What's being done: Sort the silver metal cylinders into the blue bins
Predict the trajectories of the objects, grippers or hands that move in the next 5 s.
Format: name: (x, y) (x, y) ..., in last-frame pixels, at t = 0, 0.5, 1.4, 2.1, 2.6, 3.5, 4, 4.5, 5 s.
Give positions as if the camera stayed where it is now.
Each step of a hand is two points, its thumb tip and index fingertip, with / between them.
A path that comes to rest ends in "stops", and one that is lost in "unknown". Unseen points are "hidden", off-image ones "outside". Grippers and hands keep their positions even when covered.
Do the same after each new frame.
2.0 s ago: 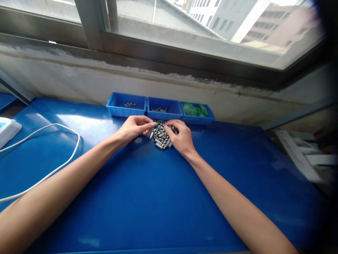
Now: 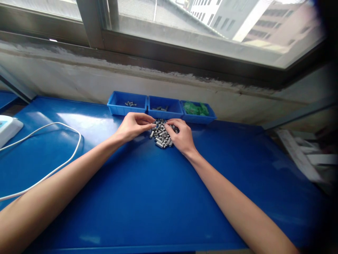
short silver metal cylinder: hidden hidden hidden (147, 121) (151, 123) (143, 113) hidden hidden hidden
left hand: (157, 126)/(155, 122) (160, 126)/(156, 124) (152, 128)/(156, 128) (146, 125)/(152, 121) (153, 120)/(153, 118) (143, 110)/(145, 109) (143, 119)/(145, 106) (146, 124)/(149, 121) (148, 124)/(150, 123)

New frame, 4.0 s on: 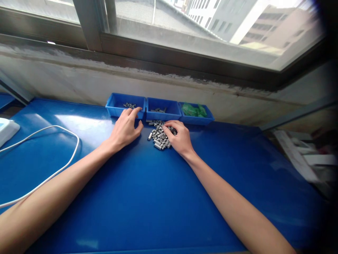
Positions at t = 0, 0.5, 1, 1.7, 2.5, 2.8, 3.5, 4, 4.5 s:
long silver metal cylinder: (151, 123) (151, 123) (151, 123) (151, 123) (170, 111) hidden hidden hidden hidden
left hand: (141, 121)/(143, 107) (144, 126)/(147, 123) (146, 126)/(148, 125) (153, 118)/(152, 120) (150, 125)/(156, 121) (151, 129)/(155, 126) (149, 126)/(151, 124) (149, 120)/(149, 117) (154, 126)/(151, 119)
right hand: (164, 126)/(162, 128) (164, 126)/(162, 128) (166, 126)/(163, 127) (159, 130)/(154, 119) (171, 113)/(170, 110) (170, 112)/(166, 108) (165, 126)/(161, 125) (164, 127)/(160, 125) (157, 137)/(151, 132)

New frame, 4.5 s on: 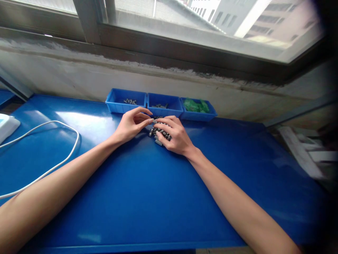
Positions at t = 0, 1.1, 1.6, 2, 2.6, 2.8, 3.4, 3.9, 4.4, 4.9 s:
long silver metal cylinder: (151, 133) (151, 131) (145, 123) (146, 118) (147, 118) (149, 120) (159, 115) hidden hidden hidden
short silver metal cylinder: hidden hidden hidden hidden hidden hidden hidden hidden (149, 124) (140, 104)
left hand: (155, 121)/(152, 115) (150, 134)/(154, 129) (148, 123)/(154, 116) (150, 116)/(150, 109) (150, 119)/(147, 109) (152, 122)/(148, 112) (152, 119)/(152, 114) (153, 128)/(158, 126) (153, 124)/(150, 124) (143, 106)/(140, 102)
right hand: (158, 133)/(152, 128) (167, 120)/(163, 112) (166, 122)/(161, 117) (165, 124)/(161, 119) (165, 124)/(160, 120) (162, 131)/(155, 125) (163, 128)/(156, 120) (167, 119)/(167, 104) (166, 122)/(161, 121) (165, 123)/(161, 123)

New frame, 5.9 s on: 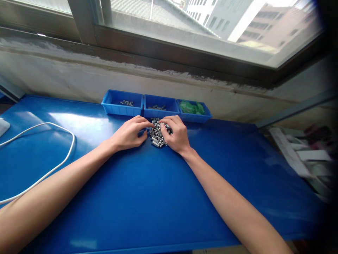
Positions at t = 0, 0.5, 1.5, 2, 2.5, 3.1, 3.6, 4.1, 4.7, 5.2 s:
short silver metal cylinder: hidden (148, 129) (136, 103) stops
short silver metal cylinder: hidden hidden hidden hidden hidden (147, 123) (147, 123) (136, 106) hidden hidden
left hand: (147, 132)/(156, 128) (148, 130)/(150, 130) (140, 109)/(136, 98) (148, 124)/(156, 119) (146, 125)/(152, 124) (148, 124)/(150, 122) (150, 123)/(148, 122) (139, 110)/(138, 102) (147, 126)/(158, 119) (150, 131)/(158, 127)

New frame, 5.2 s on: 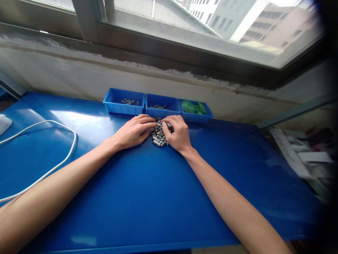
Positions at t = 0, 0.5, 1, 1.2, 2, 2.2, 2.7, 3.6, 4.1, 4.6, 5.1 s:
short silver metal cylinder: hidden hidden hidden (150, 131) (152, 128) (151, 120) (144, 111) hidden hidden hidden hidden
short silver metal cylinder: hidden hidden hidden hidden hidden hidden hidden hidden (150, 126) (149, 125) (142, 108)
left hand: (151, 130)/(160, 126) (148, 133)/(156, 129) (150, 133)/(151, 131) (149, 133)/(152, 132) (153, 129)/(155, 126) (151, 124)/(154, 114) (146, 113)/(143, 100) (151, 131)/(154, 128) (150, 127)/(154, 124) (149, 124)/(153, 124) (144, 109)/(144, 105)

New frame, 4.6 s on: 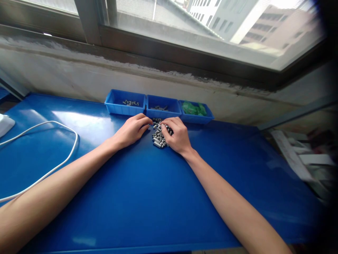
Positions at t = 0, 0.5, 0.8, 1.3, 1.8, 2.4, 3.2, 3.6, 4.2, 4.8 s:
short silver metal cylinder: (149, 126) (143, 109) (137, 105) hidden hidden hidden hidden hidden hidden hidden
short silver metal cylinder: hidden hidden hidden hidden (149, 125) (152, 122) (149, 117) (147, 117) hidden hidden
left hand: (150, 125)/(154, 125) (146, 111)/(145, 106) (141, 107)/(138, 100) (153, 131)/(161, 127) (148, 126)/(153, 124) (155, 121)/(152, 122) (149, 118)/(149, 112) (146, 117)/(144, 95) (148, 122)/(152, 119) (149, 125)/(152, 125)
right hand: (163, 125)/(159, 126) (163, 126)/(159, 126) (162, 125)/(159, 126) (164, 124)/(161, 125) (163, 125)/(160, 125) (163, 125)/(160, 126) (162, 126)/(158, 127) (162, 126)/(158, 127) (166, 122)/(163, 124) (168, 121)/(176, 132)

